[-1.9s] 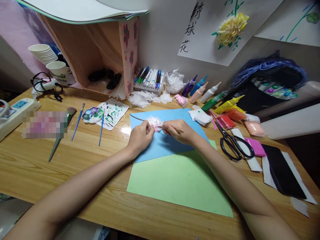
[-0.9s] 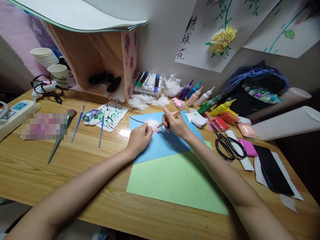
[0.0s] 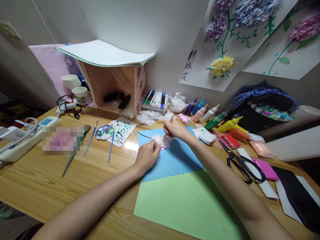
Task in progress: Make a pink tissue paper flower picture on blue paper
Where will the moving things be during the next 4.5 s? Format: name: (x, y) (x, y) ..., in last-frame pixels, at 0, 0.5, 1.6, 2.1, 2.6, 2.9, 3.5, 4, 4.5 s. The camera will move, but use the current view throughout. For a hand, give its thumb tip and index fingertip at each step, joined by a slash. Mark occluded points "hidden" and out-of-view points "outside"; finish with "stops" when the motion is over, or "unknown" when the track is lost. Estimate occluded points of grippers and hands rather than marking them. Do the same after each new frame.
wooden sculpting stick: (168, 129) (162, 116) (173, 114) (184, 119) (184, 124) (175, 148) (170, 151) (170, 146) (168, 155)
small white tissue square: hidden hidden hidden (171, 121) (169, 128) (161, 150) (159, 155) (158, 151) (155, 149)
left hand: (157, 145)/(156, 151) (157, 145)/(155, 152) (161, 143)/(166, 151) unknown
right hand: (161, 117)/(167, 131) (157, 117)/(156, 116) (167, 115)/(168, 114) (177, 118)/(180, 118) (174, 124)/(179, 124) (166, 148)/(170, 148) (165, 153)/(166, 153) (168, 152)/(168, 154) (165, 153)/(164, 161)

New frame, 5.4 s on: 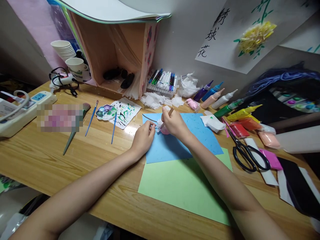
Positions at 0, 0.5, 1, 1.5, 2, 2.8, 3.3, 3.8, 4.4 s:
wooden sculpting stick: (166, 118) (172, 120) (172, 119) (172, 117) (169, 111) (175, 110) (186, 132) (183, 136) (179, 139)
small white tissue square: hidden hidden hidden hidden hidden (171, 105) (167, 128) (168, 135) (168, 133)
left hand: (155, 126)/(156, 128) (154, 126)/(157, 127) (154, 126)/(156, 127) (152, 126)/(156, 125) (153, 126)/(155, 124) (153, 125)/(155, 124) (168, 136)/(167, 140) (165, 135)/(163, 138) (166, 130)/(163, 132)
right hand: (159, 106)/(164, 121) (165, 108)/(170, 125) (167, 106)/(169, 123) (169, 105)/(167, 119) (165, 102)/(166, 115) (171, 111)/(170, 110) (175, 132)/(178, 131) (175, 136)/(177, 136) (184, 135)/(177, 145)

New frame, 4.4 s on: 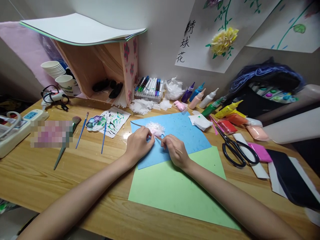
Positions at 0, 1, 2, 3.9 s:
wooden sculpting stick: (164, 143) (154, 115) (158, 119) (170, 131)
blue paper with tissue flower: (169, 140) (162, 137) (165, 137) (165, 137)
left hand: (153, 135)/(151, 138) (146, 132)/(143, 140) (146, 133)/(145, 141) (158, 170)/(170, 163)
right hand: (168, 139)/(163, 149) (149, 108)/(153, 119) (151, 112)/(156, 124) (170, 123)/(167, 137)

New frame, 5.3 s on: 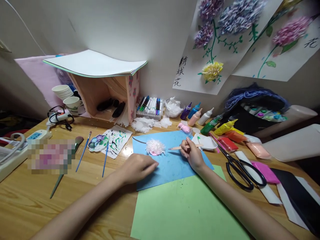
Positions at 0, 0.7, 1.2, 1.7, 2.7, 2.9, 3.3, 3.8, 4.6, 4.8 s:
wooden sculpting stick: (181, 147) (185, 152) (186, 143) (179, 171) (172, 166) (166, 158) (160, 142) (182, 146) stops
small white tissue square: hidden (137, 125) (153, 149) (157, 160) (160, 160) hidden hidden hidden hidden hidden
left hand: (156, 161)/(157, 165) (135, 122)/(134, 122) (151, 142)/(150, 145) (154, 157)/(155, 158) (138, 147)/(142, 153) (139, 148)/(142, 153) (139, 148)/(141, 154) (137, 144)/(140, 150) (143, 128)/(143, 130) (144, 127)/(144, 128)
right hand: (186, 136)/(185, 150) (190, 141)/(186, 155) (193, 141)/(184, 145) (178, 167)/(171, 173) (166, 166)/(164, 169) (164, 156)/(166, 166) (152, 136)/(159, 148) (182, 135)/(181, 149) (183, 134)/(181, 146) (183, 134)/(182, 146)

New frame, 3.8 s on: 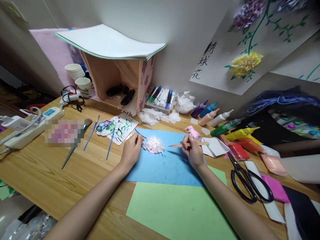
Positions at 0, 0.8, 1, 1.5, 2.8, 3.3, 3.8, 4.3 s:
wooden sculpting stick: (187, 145) (187, 142) (187, 142) (188, 143) (176, 162) (172, 150) (174, 157) (173, 154)
small white tissue square: hidden (153, 119) (154, 120) (168, 155) (160, 154) (161, 152) hidden hidden
left hand: (141, 135)/(144, 140) (150, 120)/(149, 122) (151, 118)/(151, 119) (163, 155)/(161, 156) (158, 152)/(158, 152) (142, 138)/(142, 147) stops
right hand: (190, 133)/(186, 148) (191, 132)/(187, 145) (191, 132)/(187, 145) (193, 133)/(187, 146) (172, 159)/(170, 166) (171, 141)/(170, 154) (173, 149)/(171, 163) (172, 146)/(170, 159)

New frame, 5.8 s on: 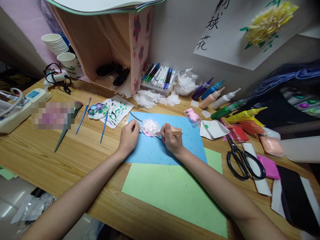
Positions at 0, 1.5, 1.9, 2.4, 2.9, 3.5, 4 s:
wooden sculpting stick: (168, 133) (181, 118) (180, 118) (181, 118) (180, 134) (173, 136) (177, 140)
small white tissue square: hidden (147, 98) (149, 96) (154, 94) (156, 147) (157, 134) (157, 134)
left hand: (138, 123)/(137, 131) (145, 93)/(144, 92) (150, 96)/(149, 93) (152, 88)/(151, 91) (158, 146)/(156, 148) (155, 137)/(155, 139) (155, 132)/(154, 133)
right hand: (168, 125)/(165, 139) (193, 106)/(180, 121) (193, 106)/(180, 121) (193, 106)/(180, 121) (181, 123)/(175, 139) (172, 130)/(169, 142) (175, 132)/(171, 144)

